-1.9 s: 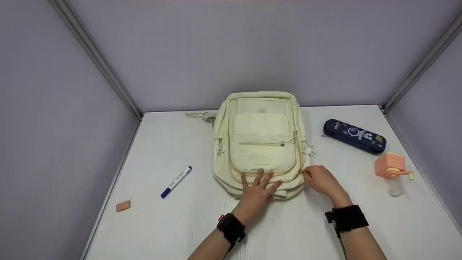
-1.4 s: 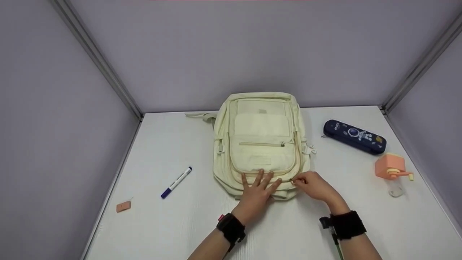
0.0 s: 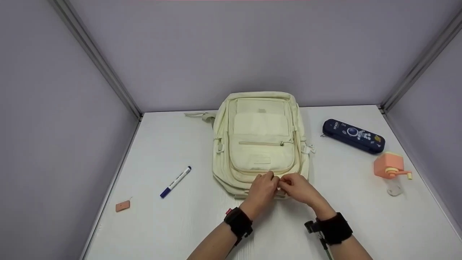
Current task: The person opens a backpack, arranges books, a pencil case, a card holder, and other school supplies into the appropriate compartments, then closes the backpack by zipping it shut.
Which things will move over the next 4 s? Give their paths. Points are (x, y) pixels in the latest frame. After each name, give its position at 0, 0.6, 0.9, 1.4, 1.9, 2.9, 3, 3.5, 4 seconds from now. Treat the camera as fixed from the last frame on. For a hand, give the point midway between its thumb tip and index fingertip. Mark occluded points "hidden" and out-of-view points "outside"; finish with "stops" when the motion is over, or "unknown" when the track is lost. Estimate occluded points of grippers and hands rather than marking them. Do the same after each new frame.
left hand: (275, 184) (270, 184) (263, 182) (249, 181) (239, 180) (230, 176) (229, 176) (224, 170) (218, 157)
right hand: (278, 185) (279, 180) (279, 179) (279, 177) (279, 177) (259, 181) (259, 182) (262, 181) (263, 178)

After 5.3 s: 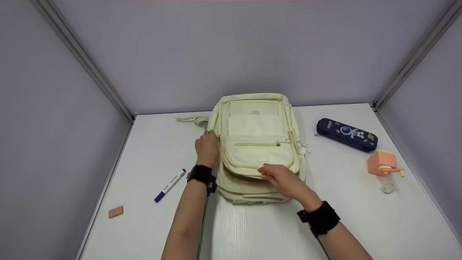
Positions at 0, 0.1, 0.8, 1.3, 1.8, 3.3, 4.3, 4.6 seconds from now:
cream backpack: (256, 148) (256, 148) (255, 149) (254, 150) (255, 159) (257, 163) stops
orange hand-crank pencil sharpener: (383, 164) (383, 164) (383, 164) (383, 164) (383, 164) hidden (357, 163) (337, 158)
left hand: (213, 137) (213, 138) (240, 155) (242, 161) (245, 163) (229, 141) stops
right hand: (259, 176) (259, 175) (261, 164) (263, 161) (268, 156) (374, 146) (361, 154) (338, 150)

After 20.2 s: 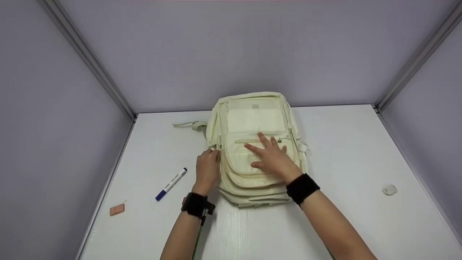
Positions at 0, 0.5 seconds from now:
left hand: (219, 153) (218, 169)

